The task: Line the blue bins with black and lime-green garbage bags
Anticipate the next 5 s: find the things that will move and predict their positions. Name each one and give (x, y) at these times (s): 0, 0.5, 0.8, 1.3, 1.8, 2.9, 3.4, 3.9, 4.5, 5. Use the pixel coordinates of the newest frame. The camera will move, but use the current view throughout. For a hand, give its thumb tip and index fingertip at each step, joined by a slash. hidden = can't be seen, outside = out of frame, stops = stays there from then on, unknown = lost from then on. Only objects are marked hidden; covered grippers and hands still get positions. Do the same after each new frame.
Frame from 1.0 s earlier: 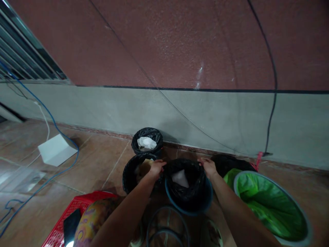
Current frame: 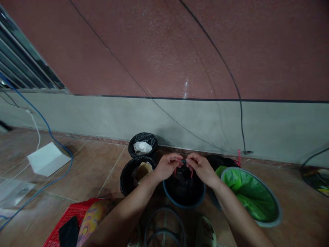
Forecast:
left hand: (179, 162)/(183, 159) (185, 158)/(188, 152) (188, 169)/(189, 170) (192, 181)/(191, 180) (187, 161)/(189, 172) (178, 172)/(174, 175) (186, 172)/(185, 174) (186, 171)/(186, 175) (184, 174)/(183, 174) (182, 172)/(185, 171)
right hand: (187, 159)/(188, 163) (181, 162)/(180, 164) (183, 157)/(184, 165) (186, 159)/(180, 160) (187, 162)/(189, 169) (196, 169)/(193, 173) (184, 168)/(186, 173) (185, 166)/(183, 170) (187, 175)/(185, 176) (182, 171)/(180, 173)

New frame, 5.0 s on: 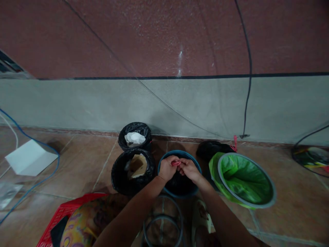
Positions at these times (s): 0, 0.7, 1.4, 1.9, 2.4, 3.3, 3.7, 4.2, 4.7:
black garbage bag with red drawstring: (179, 183) (180, 182) (180, 181) (180, 182) (180, 182) (180, 183) (180, 182) (177, 174) (180, 173)
left hand: (177, 164)/(181, 163) (176, 165)/(177, 167) (175, 166)/(177, 163) (179, 167)/(179, 170) (179, 167)/(180, 168) (176, 163)/(177, 166) (172, 173)/(173, 174) (161, 179)/(159, 171) (160, 177)/(160, 176)
right hand: (177, 164)/(176, 166) (180, 163)/(178, 164) (178, 164)/(178, 168) (180, 163)/(180, 168) (182, 165)/(181, 167) (178, 163)/(178, 167) (184, 164)/(182, 166) (180, 174)/(178, 170) (183, 160)/(181, 160)

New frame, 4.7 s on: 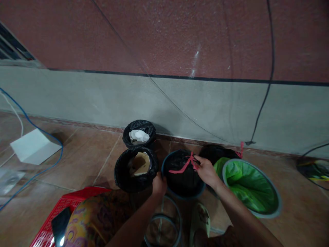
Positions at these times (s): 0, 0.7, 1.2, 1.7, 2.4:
black garbage bag with red drawstring: (184, 174) (217, 147) (215, 145) (186, 151) (186, 151)
blue plastic bin: (184, 176) (180, 177) (175, 176) (173, 178) (176, 177)
left hand: (163, 177)/(163, 176) (159, 179)/(159, 178) (155, 178)/(153, 179) (148, 184)/(146, 183) (157, 185)/(153, 177)
right hand: (190, 162)/(187, 161) (235, 133)/(237, 133) (227, 137)/(231, 136) (196, 164)/(199, 159) (186, 159)/(181, 154)

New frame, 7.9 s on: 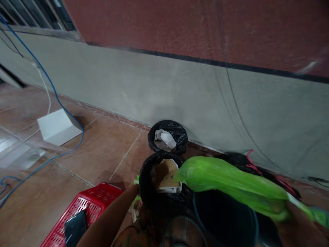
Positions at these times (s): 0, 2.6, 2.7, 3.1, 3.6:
lime-green garbage bag: hidden (221, 214) (222, 214) (218, 209) (213, 205)

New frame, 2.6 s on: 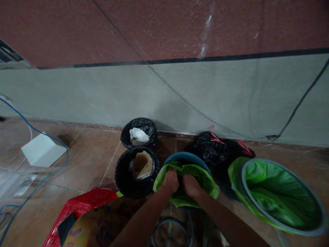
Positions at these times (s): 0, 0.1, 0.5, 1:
lime-green garbage bag: (185, 185) (184, 185) (181, 182) (179, 180)
left hand: (175, 179)/(176, 173) (174, 179)/(176, 172) (170, 179)/(172, 167) (168, 179)/(170, 165)
right hand: (183, 178)/(181, 180) (187, 173)/(184, 173) (199, 167)/(197, 168) (194, 168)/(192, 170)

